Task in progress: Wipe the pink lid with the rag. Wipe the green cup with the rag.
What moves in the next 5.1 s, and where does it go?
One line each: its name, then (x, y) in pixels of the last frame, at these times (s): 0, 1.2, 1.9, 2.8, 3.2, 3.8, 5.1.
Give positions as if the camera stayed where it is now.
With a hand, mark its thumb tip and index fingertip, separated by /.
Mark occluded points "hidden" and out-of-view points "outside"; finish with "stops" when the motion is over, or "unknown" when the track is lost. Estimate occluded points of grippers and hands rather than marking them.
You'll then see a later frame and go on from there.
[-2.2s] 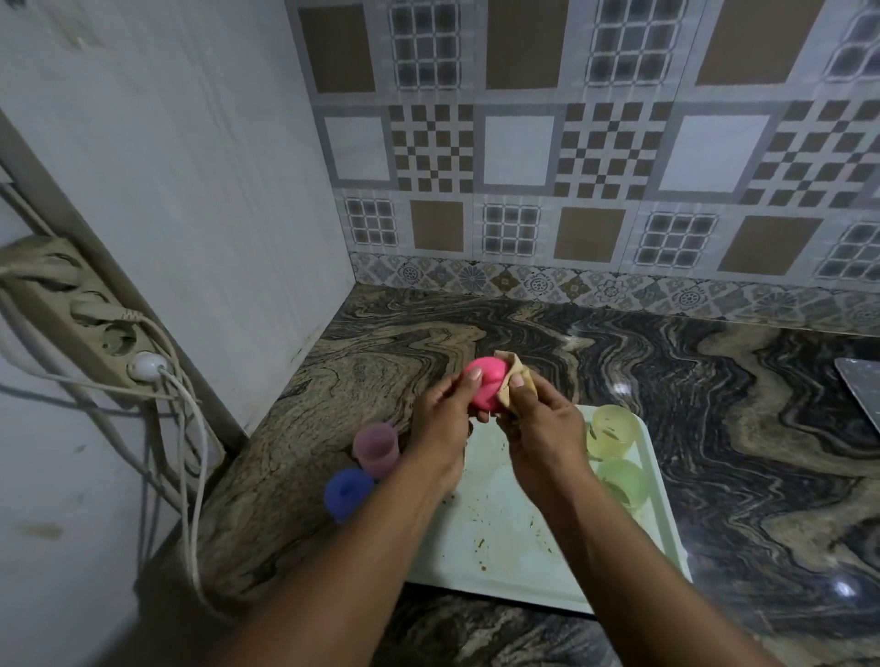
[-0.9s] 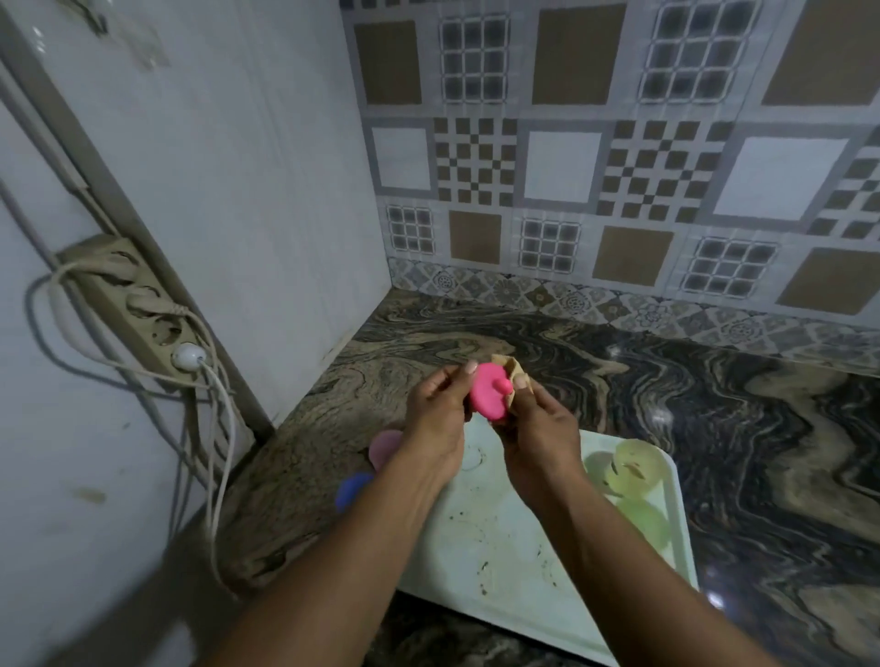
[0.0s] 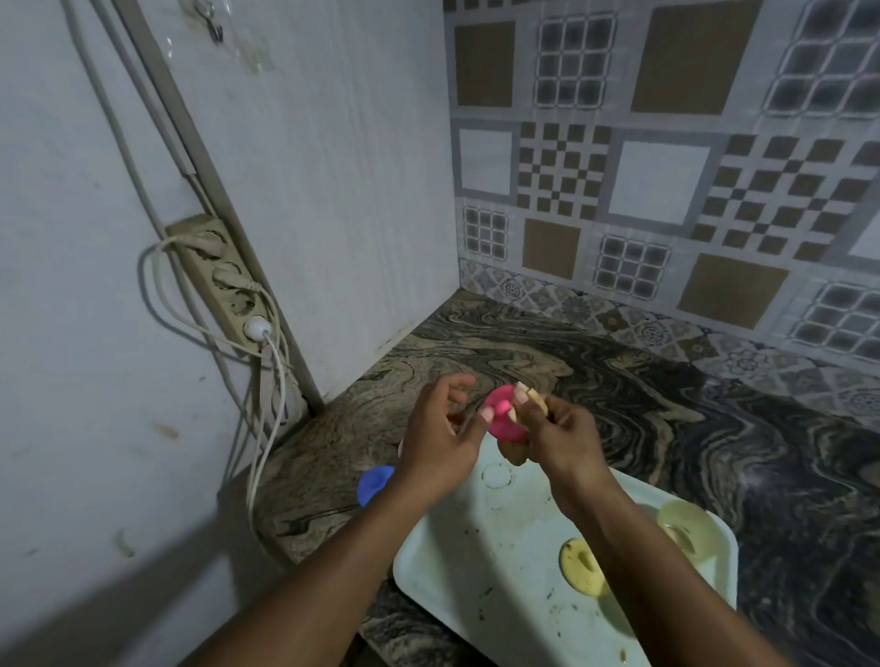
pink lid: (506, 411) (419, 447) stops
yellowish-brown rag: (527, 410) (467, 435) (466, 446) (708, 500) (772, 579) (615, 618) (664, 529)
green cup: (668, 602) (668, 602) (668, 602) (668, 602) (670, 595) (634, 574) (638, 524)
left hand: (492, 406)/(483, 386) (413, 441)/(413, 438) (425, 440)/(425, 436) (642, 563)/(645, 530) (669, 603)/(663, 608) (610, 552)/(622, 555) (642, 512)/(645, 521)
right hand: (518, 388)/(505, 410) (466, 421)/(448, 422) (457, 428)/(450, 435) (717, 483)/(731, 502) (781, 564)/(746, 537) (642, 527)/(593, 537) (659, 498)/(612, 500)

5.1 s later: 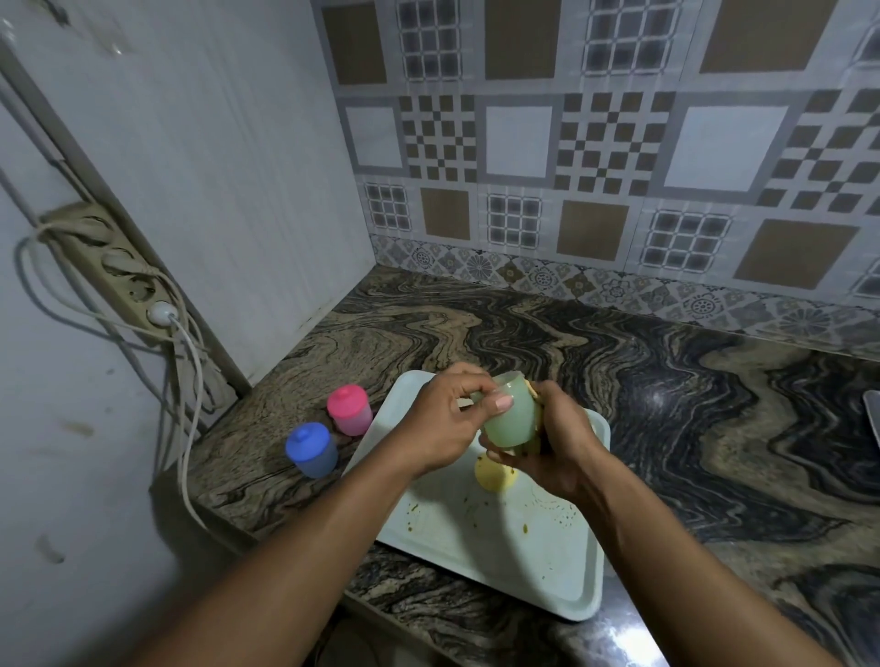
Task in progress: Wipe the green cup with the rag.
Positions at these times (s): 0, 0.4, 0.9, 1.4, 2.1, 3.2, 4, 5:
yellowish-brown rag: (533, 413) (518, 367) (519, 360) (506, 367) (518, 359) (445, 358) (407, 339) (416, 373)
green cup: (512, 411) (505, 405) (502, 397) (491, 407) (490, 386) (410, 378) (354, 326) (375, 362)
left hand: (507, 397)/(509, 402) (513, 354)/(498, 380) (511, 374)/(503, 379) (468, 360)/(470, 390) (492, 391)/(478, 364) (423, 373)/(411, 347) (354, 316)/(371, 328) (392, 380)/(385, 340)
right hand: (527, 390)/(495, 401) (531, 367)/(520, 401) (539, 365)/(511, 377) (524, 371)/(494, 374) (529, 361)/(501, 355) (453, 356)/(434, 376) (418, 340)/(402, 345) (422, 346)/(408, 358)

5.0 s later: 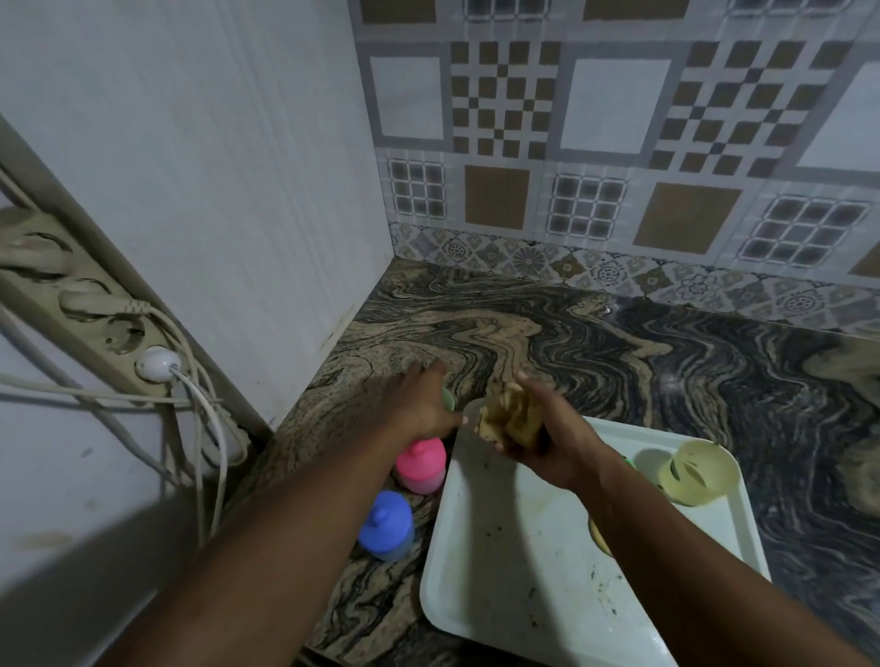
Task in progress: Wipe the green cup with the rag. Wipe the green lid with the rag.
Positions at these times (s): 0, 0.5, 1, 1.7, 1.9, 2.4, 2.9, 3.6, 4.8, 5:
yellowish-brown rag: (510, 417) (708, 422) (704, 424) (641, 388) (588, 391) (593, 381) (580, 385) (608, 404) (620, 365) (614, 372)
green lid: (624, 483) (624, 483) (626, 457) (573, 405) (567, 390) (568, 372) (567, 402) (589, 388) (598, 362) (593, 372)
left hand: (467, 419)/(445, 365) (608, 464)/(625, 442) (618, 450)/(629, 438) (564, 403)/(562, 391) (558, 386)/(561, 373) (560, 374)/(550, 367) (562, 368)/(558, 367) (581, 358)/(584, 378) (578, 342)/(589, 350) (576, 351)/(591, 357)
right hand: (515, 381)/(496, 396) (716, 409)/(692, 405) (711, 435)/(684, 420) (664, 410)/(635, 374) (606, 427)/(575, 377) (624, 364)/(573, 367) (587, 372)/(565, 381) (615, 380)/(588, 372) (623, 352)/(600, 343) (619, 370)/(605, 359)

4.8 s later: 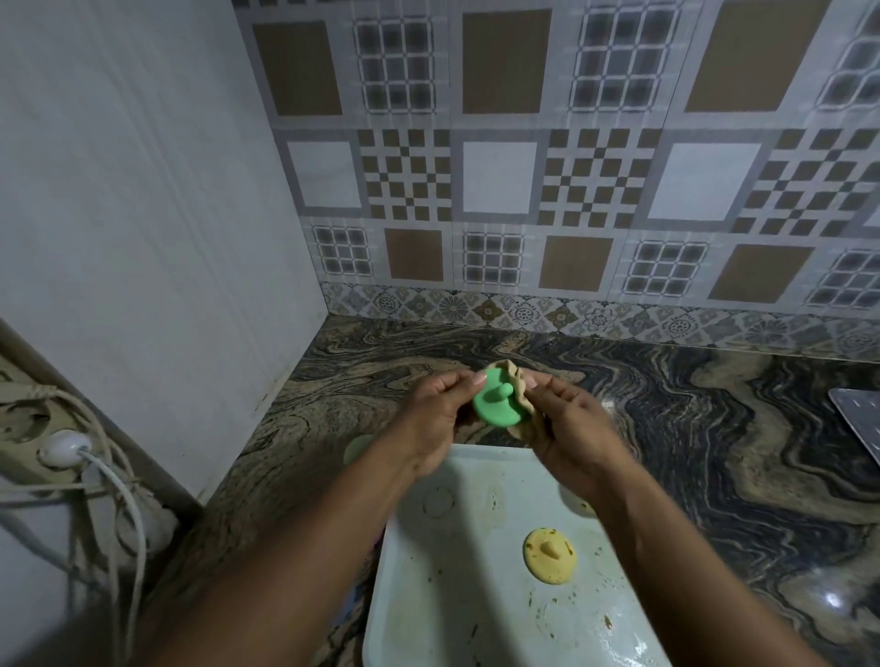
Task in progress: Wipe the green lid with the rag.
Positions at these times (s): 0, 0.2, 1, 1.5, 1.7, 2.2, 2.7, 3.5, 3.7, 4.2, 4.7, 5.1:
yellowish-brown rag: (521, 396) (519, 403) (516, 379) (531, 380) (558, 393) (516, 408) (483, 420) (403, 451) (410, 452) (413, 459) (421, 466) (472, 456)
green lid: (499, 396) (499, 406) (495, 385) (504, 381) (498, 386) (498, 414) (460, 418) (354, 446) (355, 447) (356, 454) (365, 453) (372, 456)
left hand: (485, 379)/(495, 386) (485, 388)/(499, 392) (487, 367)/(497, 373) (492, 370)/(502, 374) (483, 380)/(489, 380) (502, 417)/(495, 393) (456, 410)/(449, 405) (370, 441)/(362, 437) (371, 441)/(363, 436) (369, 450)/(361, 444) (369, 449)/(361, 439) (425, 428)/(415, 400)
right hand: (522, 385)/(502, 378) (523, 401)/(511, 392) (522, 380)/(512, 371) (533, 377)/(518, 368) (568, 387)/(551, 374) (526, 373)/(510, 398) (490, 400)/(469, 399) (405, 428)/(409, 435) (415, 426)/(416, 432) (419, 439)/(414, 446) (409, 446)/(412, 450) (480, 474)/(470, 462)

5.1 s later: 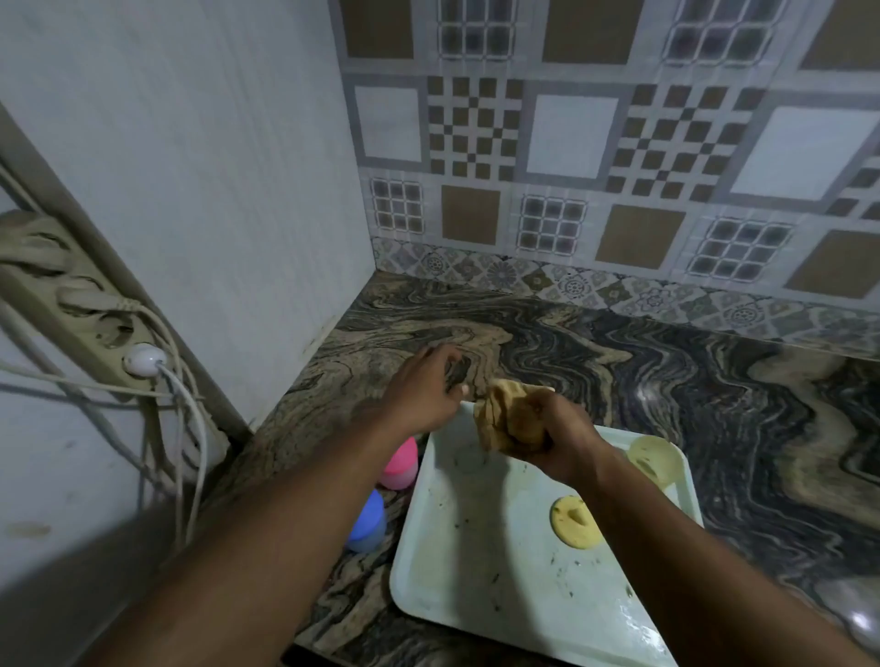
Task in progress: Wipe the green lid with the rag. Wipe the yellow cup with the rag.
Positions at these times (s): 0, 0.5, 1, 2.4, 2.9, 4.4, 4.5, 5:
yellowish-brown rag: (510, 415) (746, 448) (696, 427) (671, 390) (661, 401) (667, 396) (661, 406) (634, 379)
yellow cup: (653, 462) (649, 462) (652, 458) (624, 426) (616, 428) (587, 408) (579, 414) (563, 396)
left hand: (465, 385)/(458, 357) (671, 490)/(661, 458) (686, 460)/(697, 473) (672, 420)/(662, 409) (684, 416)/(657, 446) (587, 365)/(595, 388) (575, 381)/(590, 412) (569, 359)/(580, 374)
right hand: (517, 433)/(507, 421) (742, 440)/(727, 421) (736, 431)/(673, 427) (686, 396)/(649, 395) (671, 399)/(631, 403) (678, 415)/(647, 376) (663, 428)/(644, 387) (647, 392)/(613, 362)

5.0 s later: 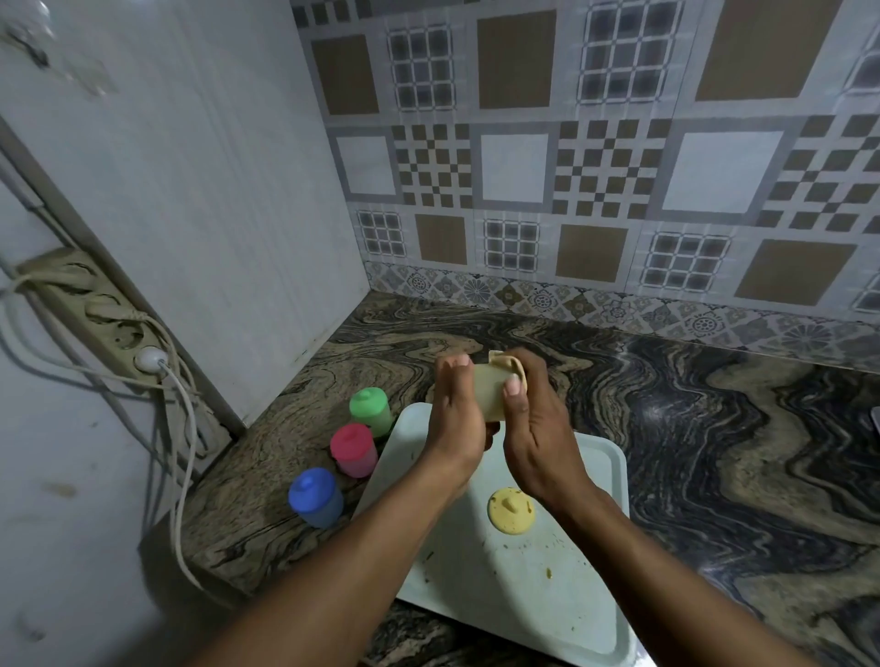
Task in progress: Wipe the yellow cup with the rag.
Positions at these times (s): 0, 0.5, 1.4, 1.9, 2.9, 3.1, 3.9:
yellowish-brown rag: (510, 369) (463, 368) (444, 338) (434, 378) (415, 450) (409, 491) (417, 515)
yellow cup: (488, 392) (438, 371) (433, 365) (416, 384) (332, 458) (309, 521) (298, 549)
left hand: (464, 353)/(482, 368) (411, 345)/(439, 365) (415, 327)/(424, 344) (411, 373)/(407, 353) (356, 469)/(331, 422) (334, 538)/(310, 480) (325, 542)/(279, 507)
right hand: (513, 378)/(499, 356) (479, 354)/(454, 348) (455, 332)/(440, 355) (447, 362)/(419, 392) (425, 419)/(401, 429) (419, 437)/(386, 479) (421, 502)/(409, 498)

